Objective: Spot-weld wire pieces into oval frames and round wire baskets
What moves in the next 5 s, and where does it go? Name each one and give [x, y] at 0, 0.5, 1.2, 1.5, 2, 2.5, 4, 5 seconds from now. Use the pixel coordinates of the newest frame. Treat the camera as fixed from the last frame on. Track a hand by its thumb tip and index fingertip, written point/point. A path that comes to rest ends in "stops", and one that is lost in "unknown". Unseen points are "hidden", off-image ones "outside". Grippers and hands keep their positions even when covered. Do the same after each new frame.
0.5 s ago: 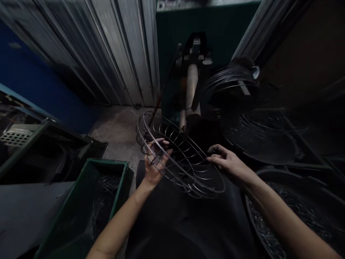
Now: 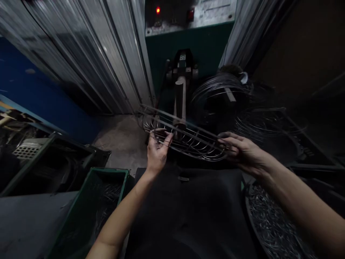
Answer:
round wire basket: [182, 135] [165, 161] [169, 163] [170, 164] [172, 164] [175, 166] [168, 163] [168, 158]
left hand: [170, 134]/[165, 131] [153, 141]/[160, 145] [164, 139]/[170, 147] [167, 140]/[172, 148] [169, 140]/[174, 148] [171, 141]/[176, 150] [160, 138]/[168, 147] [159, 137]/[166, 143]
right hand: [218, 141]/[220, 138] [204, 146]/[206, 146] [193, 139]/[193, 139] [194, 139]/[194, 139] [195, 141]/[195, 140] [196, 143]/[195, 142] [191, 145]/[192, 142] [183, 137]/[185, 136]

